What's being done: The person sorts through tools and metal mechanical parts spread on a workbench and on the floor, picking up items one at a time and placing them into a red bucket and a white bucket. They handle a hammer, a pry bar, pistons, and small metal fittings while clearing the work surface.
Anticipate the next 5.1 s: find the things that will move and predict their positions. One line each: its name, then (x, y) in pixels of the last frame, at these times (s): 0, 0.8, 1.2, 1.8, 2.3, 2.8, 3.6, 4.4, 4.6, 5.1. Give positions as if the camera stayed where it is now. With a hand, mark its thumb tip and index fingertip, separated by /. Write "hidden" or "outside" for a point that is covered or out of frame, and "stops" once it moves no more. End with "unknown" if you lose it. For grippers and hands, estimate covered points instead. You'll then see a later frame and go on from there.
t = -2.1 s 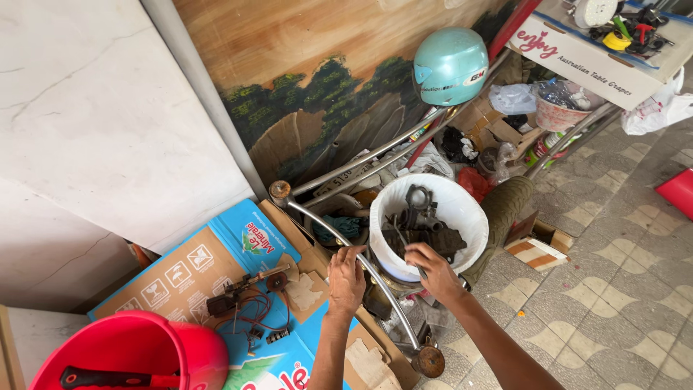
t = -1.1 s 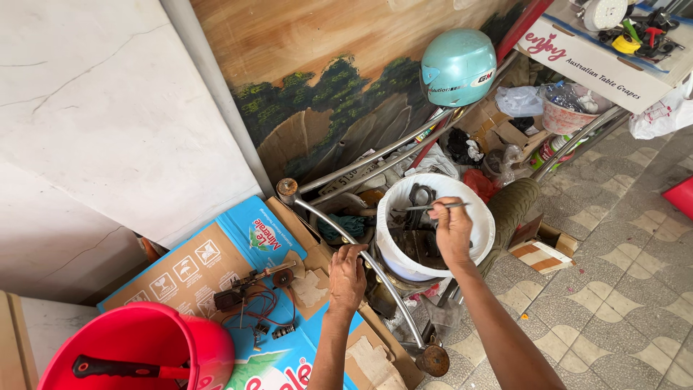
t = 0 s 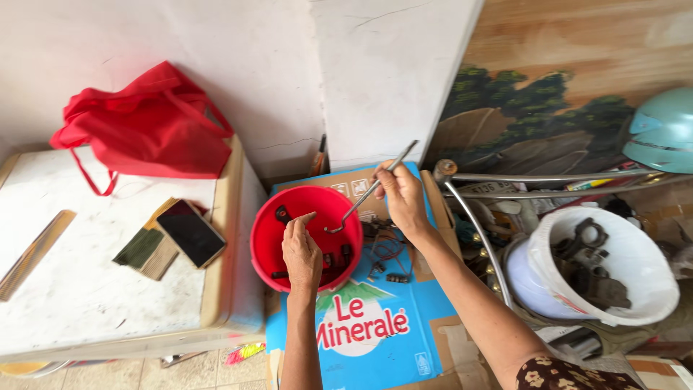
long metal pry bar: (371, 188) (327, 214) (327, 215) (322, 213) (315, 216) (308, 223) stops
red plastic bucket: (306, 238) (306, 238) (319, 243) (323, 244) (321, 242) (315, 241) (307, 240) stops
left hand: (304, 230)/(312, 214) (309, 245)/(309, 234) (310, 270)/(314, 269) (309, 271)/(309, 267) (311, 268)/(308, 266) (308, 252)/(303, 255) (344, 232)/(344, 222) (393, 256)/(387, 242) (391, 262)/(384, 247) (392, 253)/(386, 236)
right hand: (379, 171)/(374, 174) (324, 211)/(329, 218) (326, 212)/(328, 214) (325, 213)/(329, 217) (324, 220)/(318, 220) (320, 229)/(318, 228) (374, 198)/(369, 196) (421, 241)/(420, 230) (420, 243)/(418, 227) (422, 232)/(422, 230)

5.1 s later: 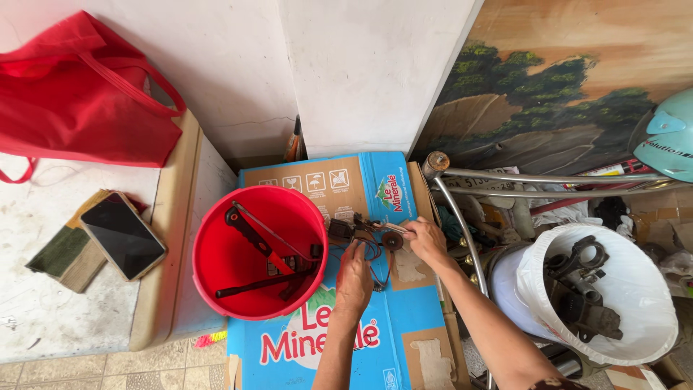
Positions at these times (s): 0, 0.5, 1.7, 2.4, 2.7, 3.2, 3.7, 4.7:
rusty metal tool with silver handle: (381, 225) (369, 199) (302, 233) (297, 259) stops
black mechanical part with wires: (356, 235) (356, 235) (356, 235) (356, 235) (356, 235) (356, 235) (358, 235) (370, 241)
left hand: (367, 262)/(362, 242) (304, 246)/(312, 229) (246, 259)/(248, 232) (257, 257)/(262, 236) (295, 254)/(302, 234) (355, 256)/(360, 234) (355, 278)/(347, 247) (356, 288)/(349, 252)
right hand: (406, 233)/(406, 231) (409, 214)/(407, 207) (320, 227)/(314, 222) (314, 218)/(306, 216) (381, 219)/(372, 214) (389, 242)/(385, 236) (369, 250)/(380, 233) (389, 227)/(390, 224)

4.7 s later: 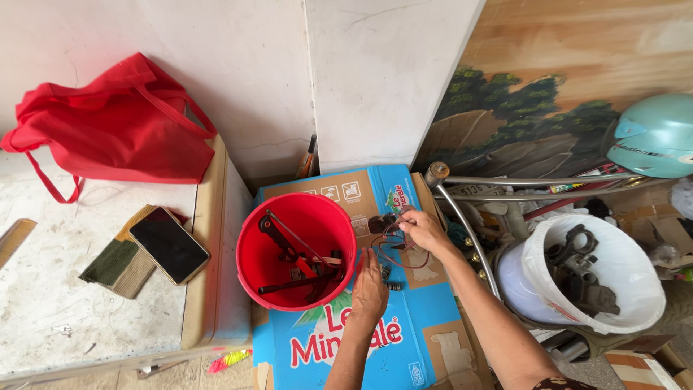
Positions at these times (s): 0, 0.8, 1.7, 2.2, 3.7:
black mechanical part with wires: (391, 232) (342, 195) (309, 233) (315, 242) (320, 243)
small metal fitting: (386, 272) (386, 272) hidden hidden (397, 251)
left hand: (375, 284)/(366, 251) (317, 244)/(310, 219) (286, 266)/(274, 240) (287, 271)/(277, 245) (379, 278)/(381, 260)
right hand: (401, 226)/(401, 224) (373, 174)/(365, 169) (330, 216)/(326, 212) (333, 221)/(322, 219) (409, 260)/(407, 253)

